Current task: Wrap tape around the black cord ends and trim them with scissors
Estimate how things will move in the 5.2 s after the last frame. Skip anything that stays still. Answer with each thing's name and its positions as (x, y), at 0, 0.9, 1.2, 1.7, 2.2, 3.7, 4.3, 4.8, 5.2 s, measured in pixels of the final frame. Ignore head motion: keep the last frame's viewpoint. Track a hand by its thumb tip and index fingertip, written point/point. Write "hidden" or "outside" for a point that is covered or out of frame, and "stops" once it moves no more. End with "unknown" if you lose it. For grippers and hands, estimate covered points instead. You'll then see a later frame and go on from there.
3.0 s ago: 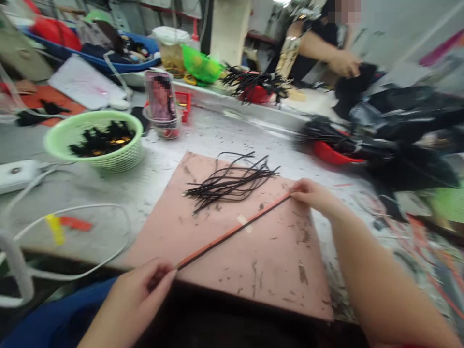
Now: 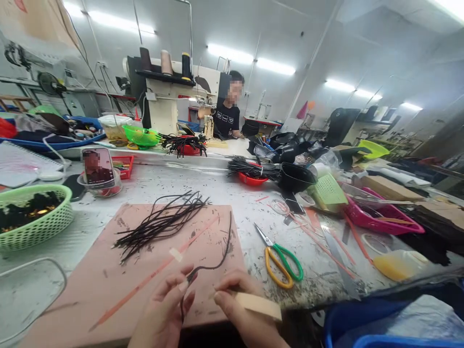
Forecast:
black cord: (223, 257) (224, 258) (211, 253) (227, 264) (236, 274) (219, 240) (223, 244) (223, 245) (221, 248)
roll of masking tape: (257, 304) (238, 302) (240, 304) (237, 302) (247, 305) (303, 239) (309, 257) stops
scissors with yellow and green handles: (275, 253) (275, 253) (275, 253) (275, 253) (275, 253) (275, 253) (274, 254) (247, 325) (231, 331)
left hand: (190, 278)/(183, 283) (200, 293)/(199, 301) (199, 298)/(202, 300) (204, 295)/(196, 306) (206, 298)/(203, 315) (198, 287)/(196, 296) (203, 288)/(197, 299) (203, 291)/(199, 299) (200, 292)/(193, 303)
right hand: (215, 293)/(216, 292) (203, 292)/(212, 288) (203, 289)/(209, 288) (205, 297)/(201, 288) (205, 297)/(207, 302) (286, 246)/(289, 250) (287, 269)/(282, 250) outside/(238, 319) outside/(222, 339)

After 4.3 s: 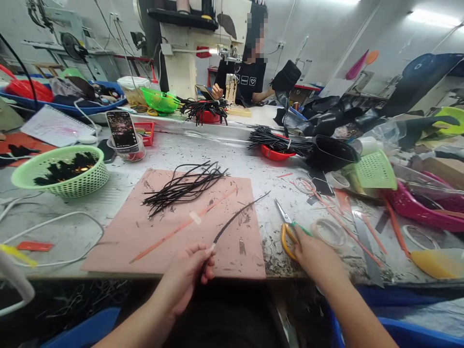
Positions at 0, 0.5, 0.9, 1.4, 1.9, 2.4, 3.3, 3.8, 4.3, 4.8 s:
black cord: (239, 213) (238, 214) (236, 216) (231, 219) (227, 218) hidden hidden hidden hidden hidden
black cord: hidden hidden hidden hidden hidden hidden (180, 235) (193, 232) (188, 232) (196, 229)
scissors with yellow and green handles: (291, 228) (259, 287) (242, 291) (229, 290) (222, 213) (162, 181) (224, 185) (232, 179) (233, 182) (234, 186)
left hand: (217, 248)/(211, 256) (217, 250)/(213, 256) (214, 251)/(208, 259) (207, 251)/(202, 260) (176, 255)/(173, 262) (157, 254)/(157, 260) (125, 280)/(129, 274) unknown
right hand: (300, 243)/(297, 225) (261, 312)/(248, 277) (247, 320)/(233, 289) (235, 313)/(227, 300) (240, 218)/(227, 205) (186, 184)/(169, 173) (232, 197)/(236, 183) (239, 188)/(239, 176) (240, 189)/(238, 177) (241, 193)/(242, 181)

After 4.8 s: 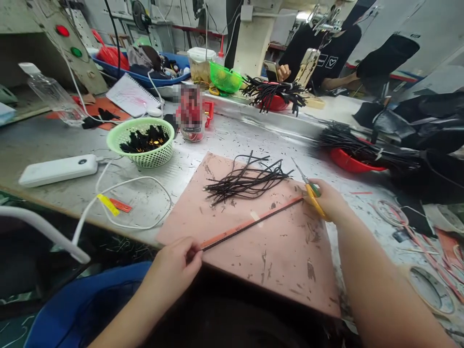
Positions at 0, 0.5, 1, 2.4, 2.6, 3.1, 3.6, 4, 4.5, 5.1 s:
black cord: (253, 223) (252, 222) (283, 217) (320, 240) (328, 251) (330, 252) (327, 244) (321, 250) (321, 245) (322, 243)
roll of masking tape: (429, 289) (429, 289) (417, 278) (374, 316) (366, 318) (350, 301) (376, 334) outside outside outside
scissors with yellow and green handles: (310, 189) (344, 204) (373, 249) stops
left hand: (199, 251)/(201, 257) (200, 255)/(198, 259) (254, 248)/(245, 250) (293, 280)/(287, 276) (302, 286)/(294, 288) (309, 300)/(301, 306) (311, 302)/(302, 302) (313, 315)/(301, 319) (295, 287)/(287, 290) (299, 288)/(292, 289)
right hand: (305, 197)/(306, 182) (327, 203)/(342, 201) (385, 274)/(400, 282) (339, 287)/(332, 284) (351, 283)/(335, 279) (361, 269)/(349, 276) (302, 299)/(310, 279) (307, 310)/(306, 309) (325, 288)/(318, 287) (307, 292)/(315, 284)

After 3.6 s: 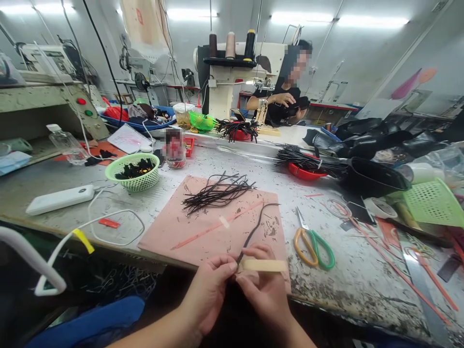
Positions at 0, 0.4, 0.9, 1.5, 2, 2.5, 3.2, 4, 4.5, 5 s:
black cord: (256, 226) (251, 230) (253, 227) (254, 226) (255, 226) (255, 225) (276, 252) (274, 278) (291, 249) (234, 217)
roll of masking tape: (264, 266) (276, 282) (300, 287) (278, 282) (278, 281) (276, 274) (277, 268) (272, 264) (312, 250) (357, 255)
left hand: (242, 265)/(237, 268) (241, 272)/(234, 277) (234, 258)/(230, 263) (237, 259)/(235, 263) (238, 261)/(237, 267) (239, 258)/(235, 263) (244, 263)/(239, 269) (240, 260)/(240, 272) (228, 258)/(223, 267) (236, 256)/(230, 265)
right hand: (243, 271)/(247, 254) (243, 275)/(241, 274) (259, 260)/(255, 261) (244, 263)/(248, 255) (244, 261)/(248, 261) (240, 260)/(241, 261) (241, 262)/(242, 267) (238, 259)/(236, 264) (286, 238)/(275, 235) unknown

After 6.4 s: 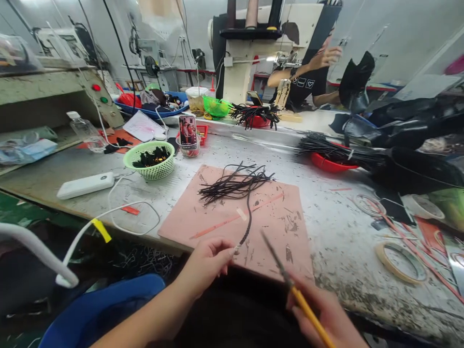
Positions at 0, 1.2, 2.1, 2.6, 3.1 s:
black cord: (249, 210) (247, 218) (251, 203) (227, 181) hidden
scissors with yellow and green handles: (293, 288) (263, 292) (339, 237) stops
left hand: (238, 251)/(235, 255) (231, 243)/(228, 250) (224, 230)/(230, 233) (206, 188)/(205, 191) (202, 226)/(220, 206)
right hand: (295, 304)/(281, 269) (262, 319)/(247, 293) (255, 213)/(250, 190) (251, 174)/(243, 167) (215, 231)/(211, 231)

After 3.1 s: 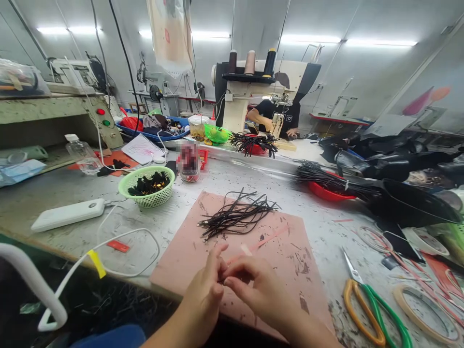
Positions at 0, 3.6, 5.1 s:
roll of masking tape: (426, 309) (426, 309) (426, 292)
left hand: (214, 280)/(227, 245) (195, 289)/(193, 295) unknown
right hand: (225, 280)/(220, 280) (293, 226)/(294, 224) (419, 302)/(416, 293)

